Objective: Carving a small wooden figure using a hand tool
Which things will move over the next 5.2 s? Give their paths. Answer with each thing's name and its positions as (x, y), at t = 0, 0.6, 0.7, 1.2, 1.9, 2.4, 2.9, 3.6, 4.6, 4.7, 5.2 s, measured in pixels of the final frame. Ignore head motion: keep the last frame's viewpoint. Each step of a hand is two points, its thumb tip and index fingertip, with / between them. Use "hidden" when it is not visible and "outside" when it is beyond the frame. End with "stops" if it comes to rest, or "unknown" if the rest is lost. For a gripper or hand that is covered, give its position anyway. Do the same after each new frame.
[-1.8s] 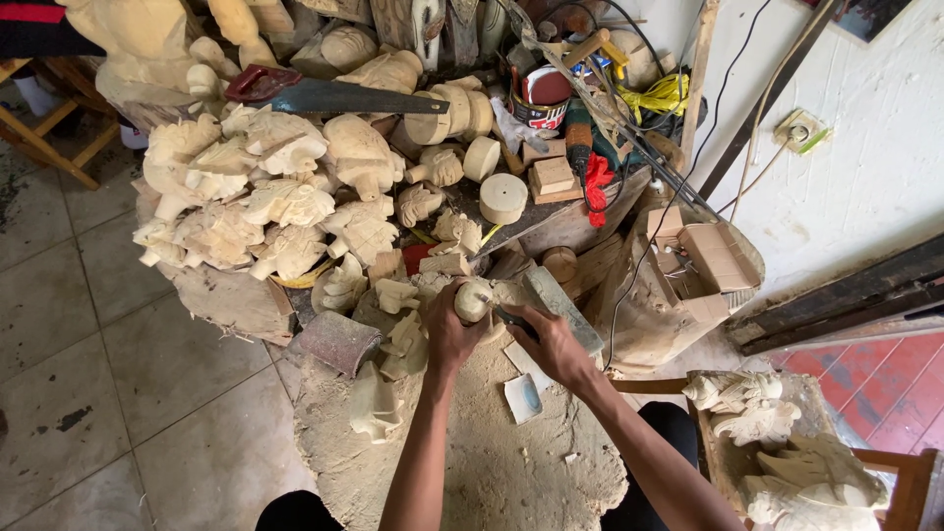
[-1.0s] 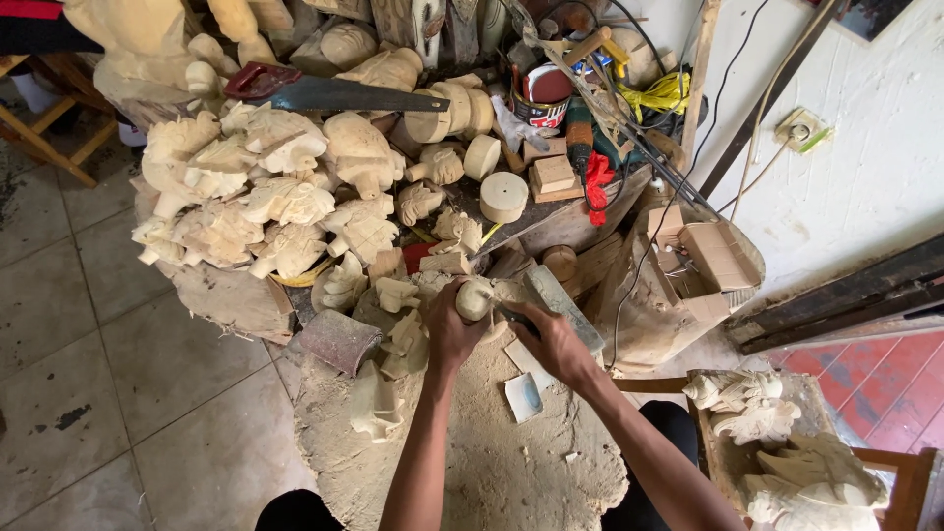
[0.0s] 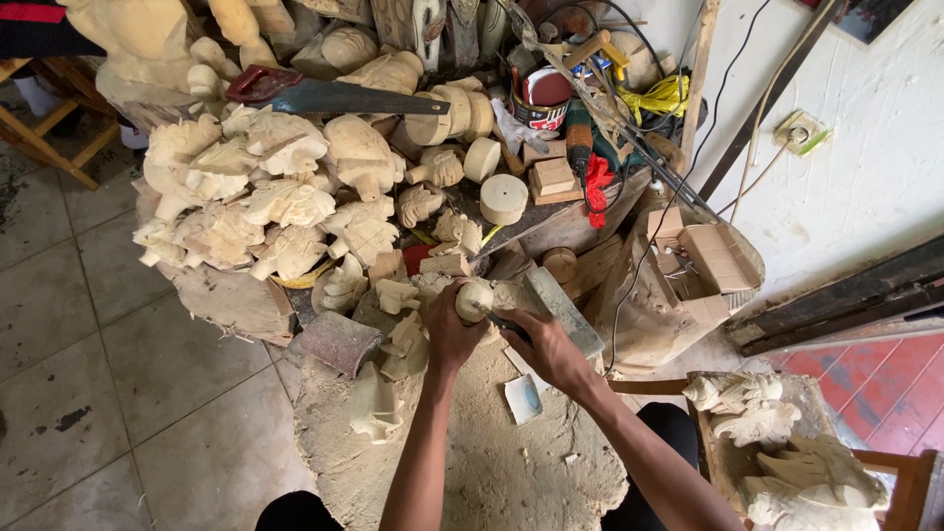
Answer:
black corded rotary carving tool: (509, 324) (512, 322) (512, 324) (514, 323) (516, 324) (517, 328) (519, 325) (517, 313) (525, 315) (520, 317) (509, 314)
right hand: (501, 332)/(492, 314) (511, 338)/(505, 323) (509, 340)/(504, 325) (509, 340)/(507, 327) (511, 337)/(509, 323) (510, 341)/(508, 329) (509, 340)/(510, 330) (516, 330)/(508, 312) (515, 328)/(516, 308) (512, 331)/(509, 305) (504, 324)/(505, 298)

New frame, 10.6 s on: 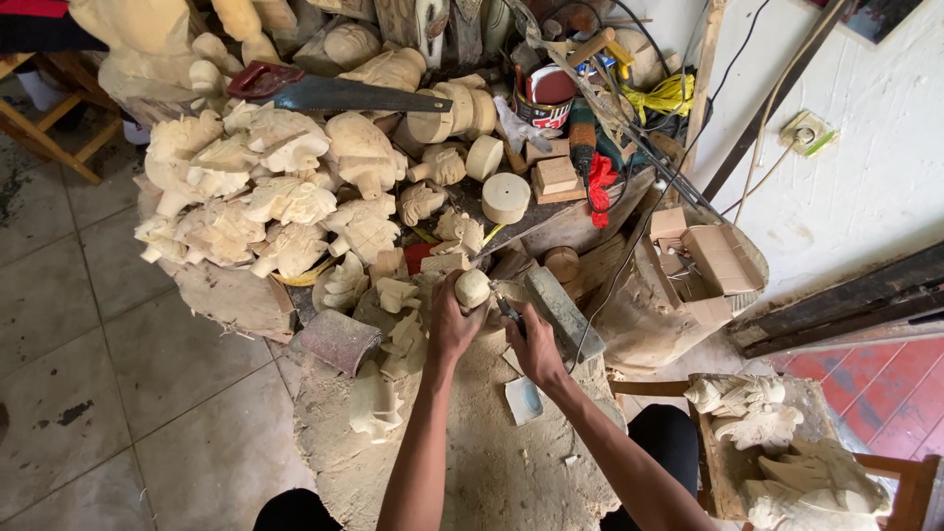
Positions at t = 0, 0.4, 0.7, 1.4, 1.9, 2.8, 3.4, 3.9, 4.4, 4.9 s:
right hand: (505, 321)/(504, 308) (498, 327)/(497, 311) (494, 333)/(494, 317) (500, 324)/(499, 307) (488, 330)/(487, 314) (505, 323)/(502, 306) (503, 314)/(502, 301) (499, 315)/(496, 300) (508, 315)/(503, 299) (493, 322)/(488, 306)

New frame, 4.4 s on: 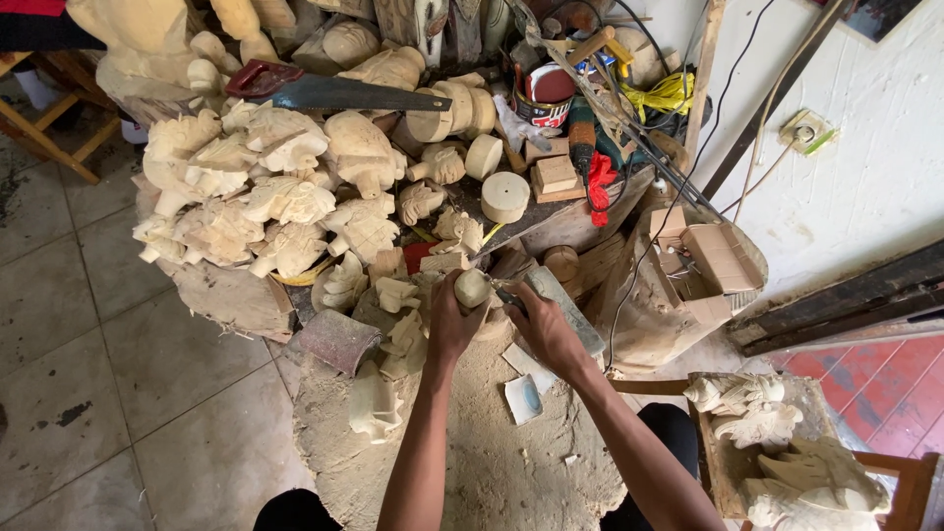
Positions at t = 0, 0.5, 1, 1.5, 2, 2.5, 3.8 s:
right hand: (507, 317)/(503, 301) (493, 323)/(488, 307) (510, 314)/(503, 299) (505, 310)/(499, 295) (502, 317)/(499, 299) (502, 318)/(499, 304) (489, 310)/(485, 295)

